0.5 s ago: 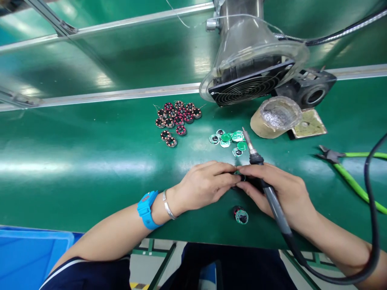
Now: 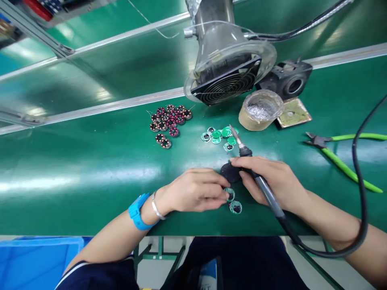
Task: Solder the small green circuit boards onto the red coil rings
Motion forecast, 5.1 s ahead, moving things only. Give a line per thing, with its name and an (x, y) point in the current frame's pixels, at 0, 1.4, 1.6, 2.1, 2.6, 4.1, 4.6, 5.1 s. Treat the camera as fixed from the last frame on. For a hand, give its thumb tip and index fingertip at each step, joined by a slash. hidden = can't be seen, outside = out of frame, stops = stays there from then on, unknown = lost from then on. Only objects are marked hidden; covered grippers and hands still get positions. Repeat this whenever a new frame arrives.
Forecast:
soldering iron: (259, 178) hidden (284, 161) (291, 173) (291, 197) (254, 176) (253, 177) (278, 167)
coil ring with green board attached: (229, 194) (155, 62) (136, 74) stops
coil ring with green board attached: (236, 207) (160, 61) (141, 69) stops
red coil ring: (166, 144) (166, 144) (166, 144) (166, 144) (203, 173) (235, 176) stops
left hand: (228, 200)/(226, 197) (166, 66)/(162, 65) (150, 83)/(149, 87) (165, 147)/(165, 139) (213, 184)/(209, 169) (235, 186)/(235, 177) (225, 175)/(229, 178) (208, 141)/(209, 135)

